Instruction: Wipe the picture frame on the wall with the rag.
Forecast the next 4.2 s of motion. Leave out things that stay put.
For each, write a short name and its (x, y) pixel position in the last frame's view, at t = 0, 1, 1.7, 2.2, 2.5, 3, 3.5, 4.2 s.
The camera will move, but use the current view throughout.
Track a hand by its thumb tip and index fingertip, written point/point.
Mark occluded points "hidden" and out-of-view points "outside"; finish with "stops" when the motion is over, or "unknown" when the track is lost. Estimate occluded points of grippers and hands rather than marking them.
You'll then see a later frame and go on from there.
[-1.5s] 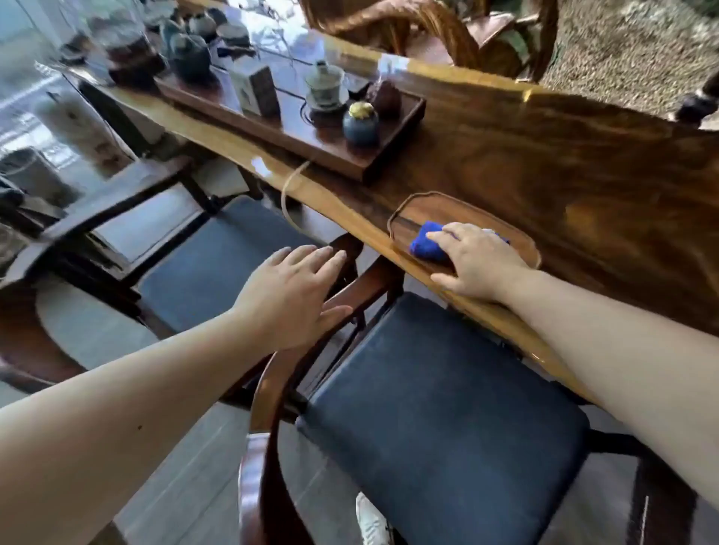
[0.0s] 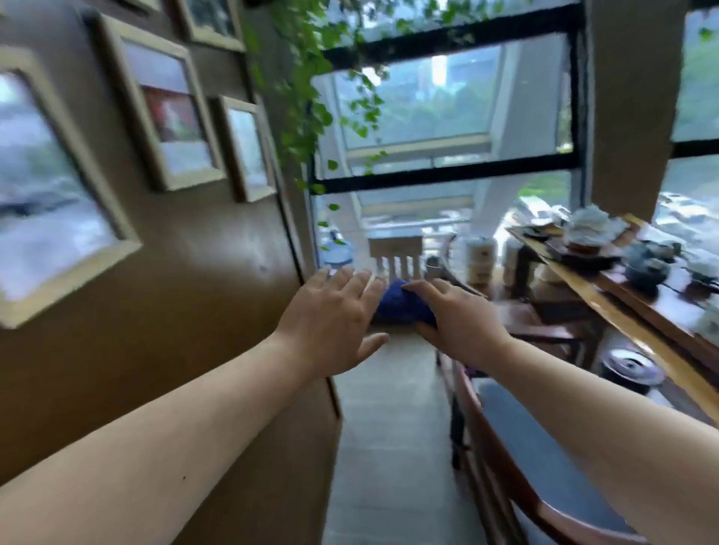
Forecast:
blue cloth rag: (401, 303) (27, 129) (41, 123) (81, 174) (19, 218) (52, 255) (128, 210) (211, 168)
left hand: (387, 336)/(373, 279) outside outside outside outside outside outside (168, 177)/(149, 104)
right hand: (417, 328)/(407, 289) (58, 157)/(18, 96) (58, 159)/(25, 108) (100, 203)/(66, 165) (53, 244)/outside (84, 273)/(30, 253) (159, 230)/(120, 206) (225, 184)/(204, 152)

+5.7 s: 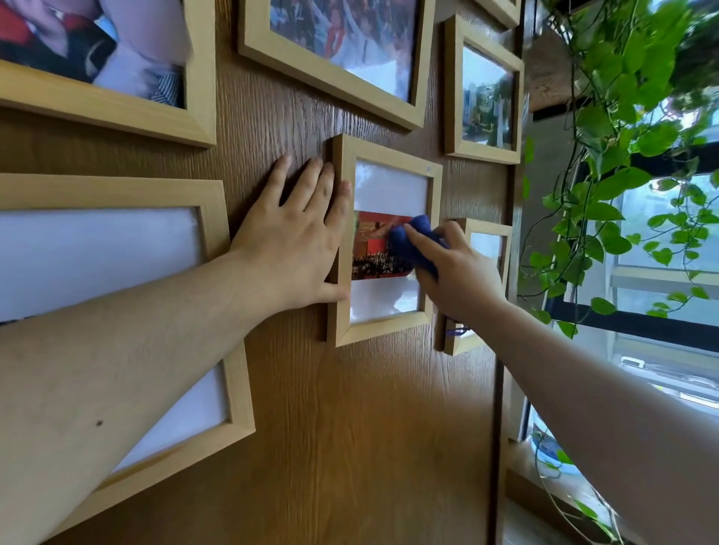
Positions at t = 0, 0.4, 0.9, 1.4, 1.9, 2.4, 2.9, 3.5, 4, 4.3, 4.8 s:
blue cloth rag: (415, 245) (414, 283) (415, 299) (457, 297) (501, 278) (489, 250) (504, 256) (488, 288) (483, 312) (492, 326) (485, 332)
left hand: (359, 286)/(345, 169) (356, 295)/(345, 170) (355, 293)/(345, 169) (390, 283)/(371, 167) (484, 295)/(484, 203) (483, 279)/(481, 210) (472, 285)/(476, 211) stops
right hand: (414, 266)/(408, 226) (418, 307)/(406, 271) (429, 324)/(408, 290) (464, 321)/(452, 282) (503, 296)/(497, 262) (489, 268)/(482, 240) (500, 272)/(499, 246) (489, 304)/(484, 279) (490, 330)/(478, 307) (504, 345)/(486, 322) (496, 349)/(477, 327)

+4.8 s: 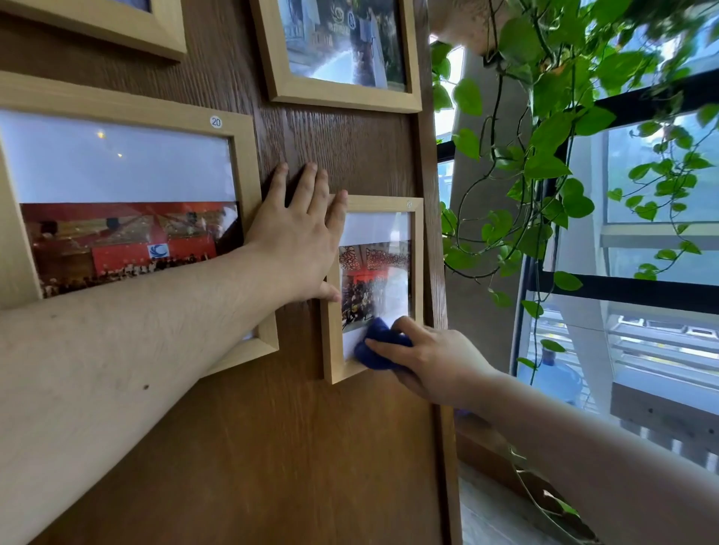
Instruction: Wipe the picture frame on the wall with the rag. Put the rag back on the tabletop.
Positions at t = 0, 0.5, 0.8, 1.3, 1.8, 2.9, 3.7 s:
blue cloth rag: (382, 345) (393, 321) (421, 422) outside hidden hidden hidden
left hand: (347, 292)/(341, 181) (357, 327)/(350, 222) (365, 433)/(361, 313) outside unknown
right hand: (395, 367)/(373, 339) (405, 344)/(384, 304) (432, 451)/(423, 382) unknown

